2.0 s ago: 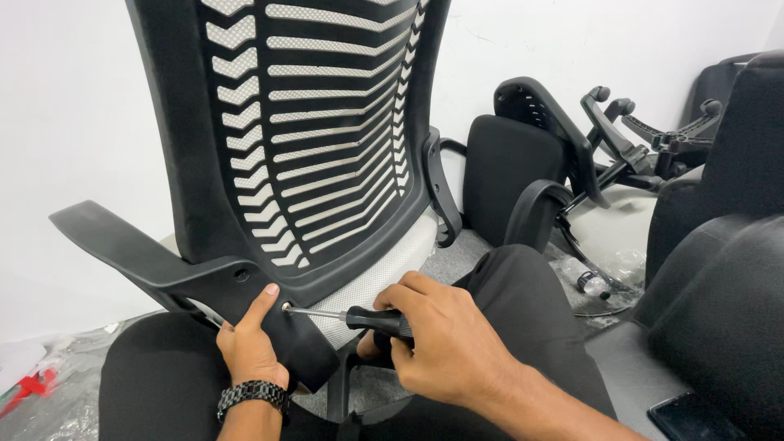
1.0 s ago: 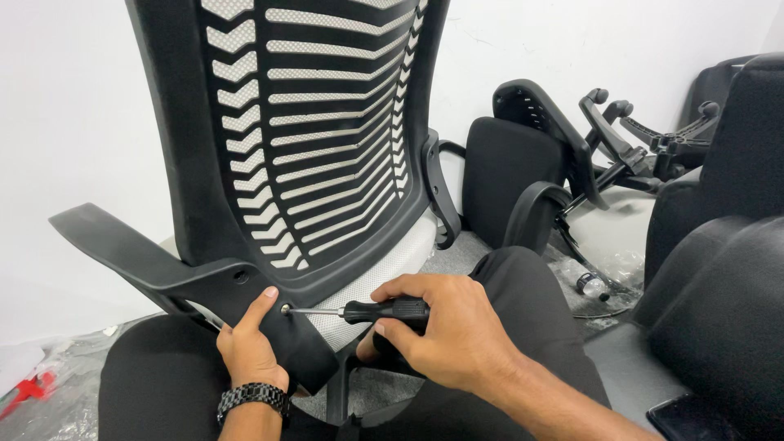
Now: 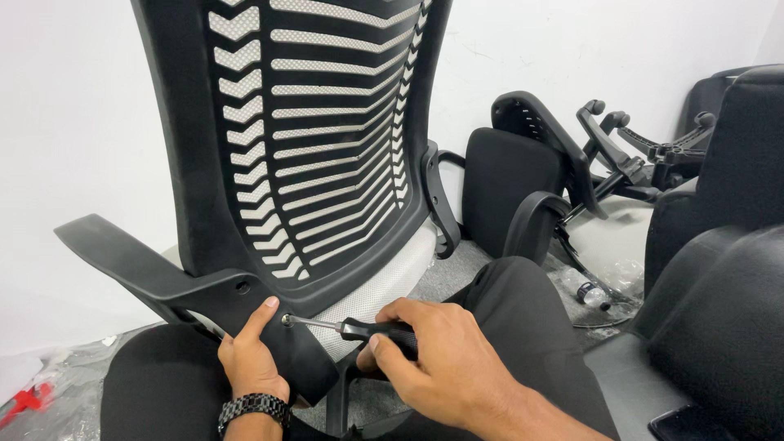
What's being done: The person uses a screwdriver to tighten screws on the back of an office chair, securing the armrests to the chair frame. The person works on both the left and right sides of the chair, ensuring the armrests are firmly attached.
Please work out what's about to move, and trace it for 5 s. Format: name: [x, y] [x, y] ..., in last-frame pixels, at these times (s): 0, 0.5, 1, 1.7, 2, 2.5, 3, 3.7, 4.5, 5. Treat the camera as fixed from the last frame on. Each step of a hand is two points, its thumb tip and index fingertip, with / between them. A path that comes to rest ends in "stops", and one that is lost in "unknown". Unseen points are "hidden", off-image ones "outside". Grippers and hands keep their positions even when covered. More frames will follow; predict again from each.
black-handled screwdriver: [355, 330] [353, 329] [354, 327] [350, 327] [348, 330] [349, 324] [350, 320] [354, 311] stops
left hand: [275, 300]/[242, 330] [275, 302]/[249, 319] [275, 300]/[253, 316] [273, 301]/[244, 323] [277, 301]/[236, 341] [276, 300]/[241, 332] [274, 301]/[237, 336] [276, 302]/[242, 337] [273, 302]/[245, 328] [273, 299]/[240, 335]
right hand: [384, 346]/[384, 333] [381, 349]/[382, 336] [385, 346]/[383, 310] [383, 355]/[365, 324] [378, 357]/[365, 328] [379, 349]/[364, 321] [381, 341]/[367, 314] [381, 327]/[378, 270] [399, 327]/[381, 291] [390, 322]/[380, 260]

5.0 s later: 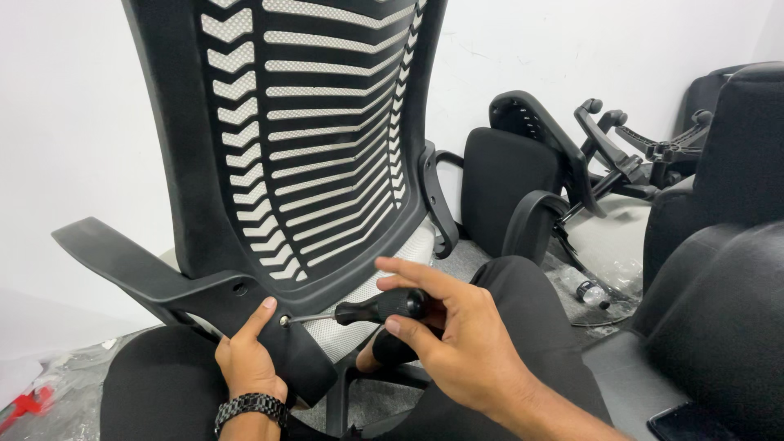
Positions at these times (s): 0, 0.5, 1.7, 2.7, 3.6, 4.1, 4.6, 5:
black-handled screwdriver: [354, 312] [353, 319] [348, 327] [355, 329] [354, 332] [357, 331] [354, 321] [357, 321]
left hand: [273, 301]/[240, 337] [271, 300]/[251, 324] [275, 303]/[240, 337] [272, 302]/[253, 325] [273, 302]/[243, 329] [278, 303]/[238, 341] [273, 301]/[248, 326] [274, 301]/[241, 336]
right hand: [388, 322]/[378, 260] [394, 327]/[388, 305] [377, 355]/[360, 323] [392, 360]/[379, 325] [390, 352]/[384, 336] [377, 360]/[385, 340] [397, 340]/[375, 307] [403, 333]/[371, 300]

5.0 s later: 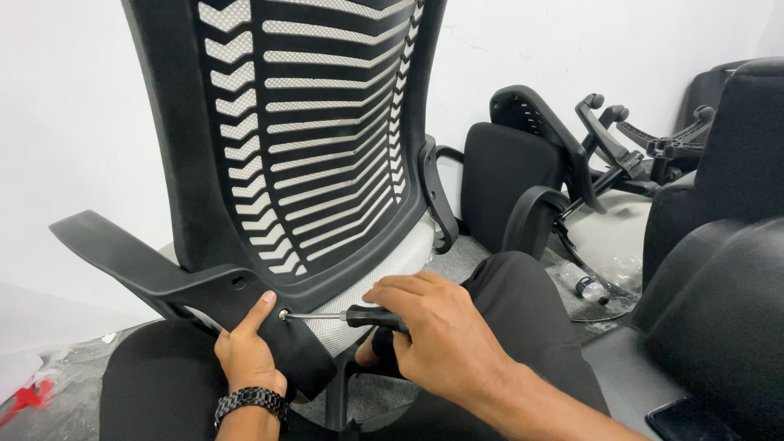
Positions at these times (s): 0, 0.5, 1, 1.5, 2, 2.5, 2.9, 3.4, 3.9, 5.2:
left hand: [273, 295]/[239, 330] [271, 295]/[246, 320] [275, 302]/[257, 311] [283, 314]/[263, 302] [285, 316]/[262, 298] [282, 318]/[261, 308] [267, 328]/[249, 336] [269, 326]/[251, 331] [268, 325]/[249, 330] [271, 328]/[251, 340]
right hand: [402, 328]/[370, 295] [380, 328]/[377, 321] [377, 325]/[386, 319] [361, 327]/[363, 305] [362, 338]/[358, 314] [363, 335]/[364, 314] [384, 351]/[362, 319] [386, 346]/[360, 319] [381, 342]/[364, 312] [388, 345]/[368, 305]

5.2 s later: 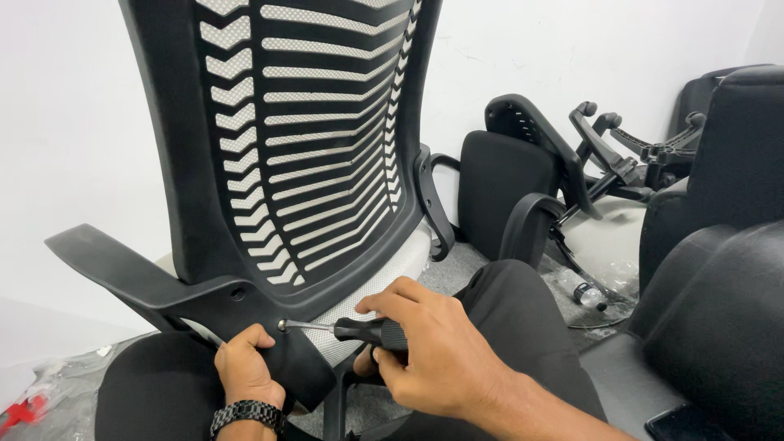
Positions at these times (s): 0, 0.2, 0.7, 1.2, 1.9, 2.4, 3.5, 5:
black-handled screwdriver: [347, 330] [347, 331] [347, 329] [345, 325] [359, 329] [356, 335] [358, 348] [273, 356]
black and white mesh office chair: [307, 222] [308, 222] [307, 219] [308, 220] [308, 219] [306, 220] [304, 216] [300, 237]
small metal screw: [282, 325] [284, 325] [283, 322] [283, 322] [281, 321] [280, 324] [285, 316] [212, 336]
left hand: [268, 337]/[247, 350] [269, 336]/[248, 345] [268, 333]/[248, 341] [267, 333]/[252, 333] [255, 305]/[255, 321] [258, 305]/[247, 323] [279, 316]/[227, 323] [206, 349]/[198, 336]
right hand: [384, 352]/[363, 312] [375, 335]/[373, 336] [376, 356]/[376, 328] [394, 344]/[368, 307] [379, 342]/[393, 344] [376, 349]/[376, 334] [376, 374]/[370, 359] [291, 383]/[287, 364]

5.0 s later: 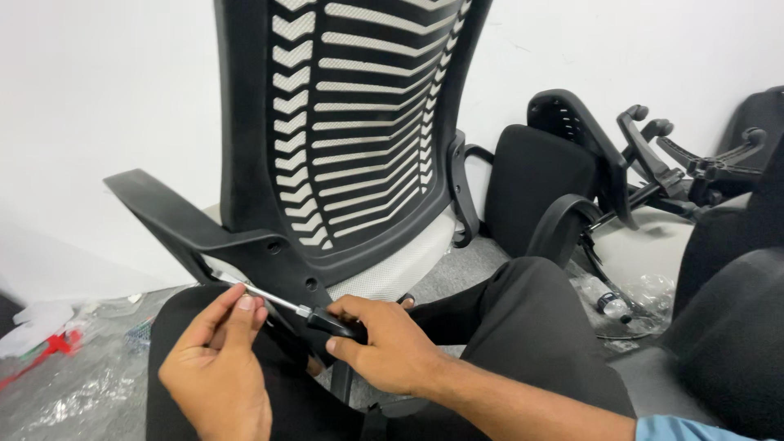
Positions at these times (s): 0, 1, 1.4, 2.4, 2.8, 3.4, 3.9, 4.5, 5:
black-handled screwdriver: [310, 316] outside outside [226, 290] [391, 233] [515, 207] [544, 200] [544, 220] [496, 299]
black and white mesh office chair: [343, 190] [343, 190] [343, 190] [294, 218] [291, 222] [299, 212] [329, 191] [308, 211] [297, 212]
small metal screw: [245, 292] outside outside hidden hidden hidden hidden hidden hidden
left hand: [248, 301]/[241, 288] outside outside [266, 319]/[162, 316] [220, 317]/[143, 316] [190, 284]/[149, 269] [246, 262]/[191, 247] [409, 271]/[405, 277] [432, 257]/[432, 256]
right hand: [326, 345]/[322, 326] outside outside [234, 320]/[244, 324] [383, 253]/[383, 265] [476, 226]/[488, 229] [507, 214]/[515, 219] [517, 242]/[515, 249] [511, 336]/[487, 326]

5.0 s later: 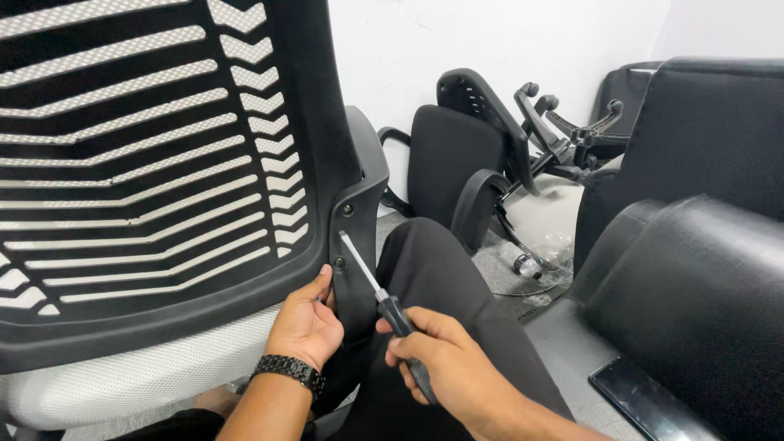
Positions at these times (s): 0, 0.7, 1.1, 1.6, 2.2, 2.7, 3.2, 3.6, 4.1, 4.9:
black-handled screwdriver: [387, 306] [379, 327] [377, 327] [373, 327] [377, 328] [369, 325] [370, 315] [367, 323] [372, 321] [366, 322]
left hand: [327, 269]/[330, 267] [338, 274]/[331, 274] [337, 272]/[336, 274] [338, 273]/[337, 274] [336, 274]/[337, 276] [343, 277]/[345, 274] [339, 283]/[346, 283] [337, 285]/[346, 285] [340, 277]/[344, 279] [342, 274]/[351, 275]
right hand: [403, 343]/[382, 335] [387, 354]/[379, 358] [383, 358]/[374, 349] [388, 337]/[363, 355] [378, 354]/[394, 355] [380, 329]/[363, 343] [385, 318]/[369, 331] [383, 334]/[366, 347] [388, 331]/[370, 344] [379, 332]/[358, 344]

